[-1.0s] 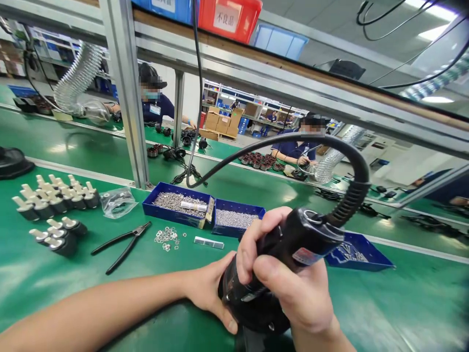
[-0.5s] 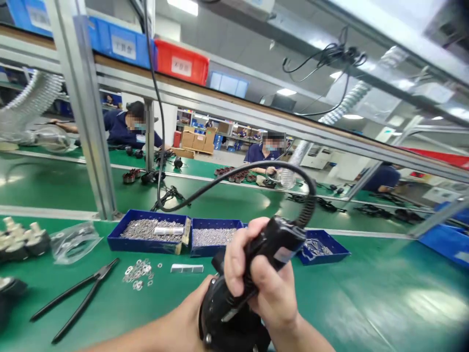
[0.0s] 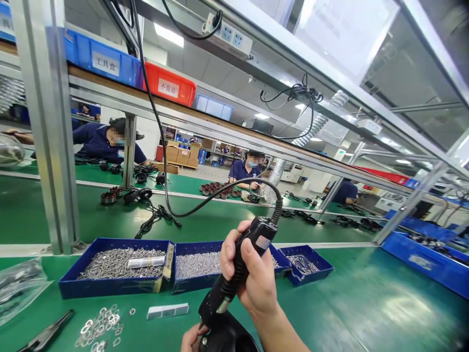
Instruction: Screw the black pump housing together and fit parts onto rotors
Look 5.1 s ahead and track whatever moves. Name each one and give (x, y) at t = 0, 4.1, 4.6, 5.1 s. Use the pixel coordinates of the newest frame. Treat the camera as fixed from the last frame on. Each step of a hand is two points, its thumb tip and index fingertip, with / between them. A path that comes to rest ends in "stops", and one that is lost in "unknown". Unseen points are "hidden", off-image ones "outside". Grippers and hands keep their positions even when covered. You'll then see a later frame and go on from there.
black corded electric screwdriver: (238, 266) (371, 292) (312, 313) (371, 336)
right hand: (245, 239)/(242, 231) (290, 299)/(282, 273) outside/(262, 304) (253, 337)/(259, 313)

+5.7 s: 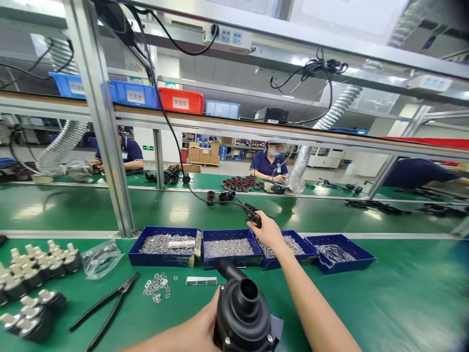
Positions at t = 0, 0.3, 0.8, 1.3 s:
black corded electric screwdriver: (259, 223) (252, 237) (245, 241) (245, 241)
black pump housing: (244, 315) (230, 302) stops
white label backing strip: (201, 281) (204, 282) (201, 247) (204, 244)
left hand: outside/(241, 287) (198, 286)/(209, 273) (201, 257)/(198, 255) (197, 238)/(203, 249)
right hand: (249, 223)/(252, 218) (244, 246)/(242, 226) (228, 237)/(221, 223) (217, 237)/(215, 228)

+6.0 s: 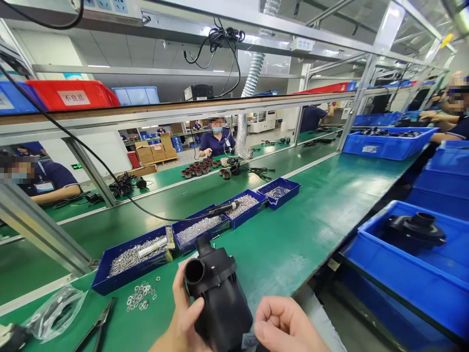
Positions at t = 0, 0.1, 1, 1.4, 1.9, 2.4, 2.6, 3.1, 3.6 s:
small silver label sticker: (250, 341) (246, 338) (230, 329) (230, 328) (229, 327) (232, 322) (235, 316) (239, 321) hidden
right hand: (252, 318)/(257, 332) (247, 315)/(253, 328) (226, 317)/(240, 327) (227, 315)/(240, 325) (234, 315)/(244, 319) (226, 327)/(229, 265) (227, 320)/(232, 267) (227, 312)/(231, 271) unknown

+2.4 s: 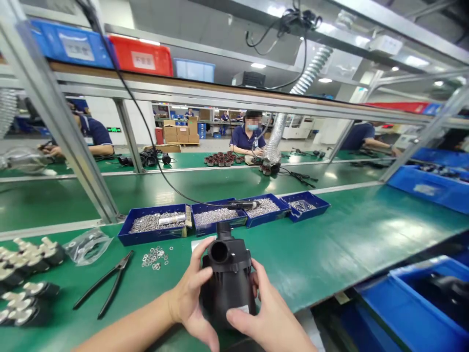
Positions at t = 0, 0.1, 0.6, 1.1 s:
left hand: outside/(210, 267) (203, 314)/(201, 239) (220, 311)/(200, 231) (226, 345)/(222, 272)
right hand: (235, 313)/(244, 259) (235, 307)/(245, 261) (239, 301)/(243, 265) unknown

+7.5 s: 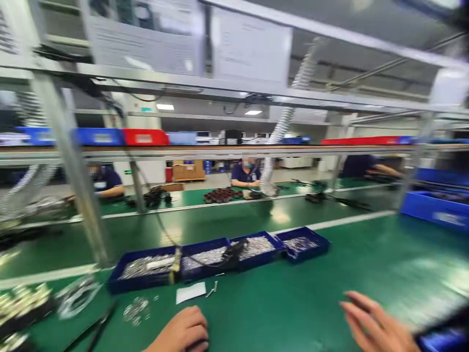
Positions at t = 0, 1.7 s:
left hand: (206, 346)/(205, 346) (168, 289)/(167, 287)

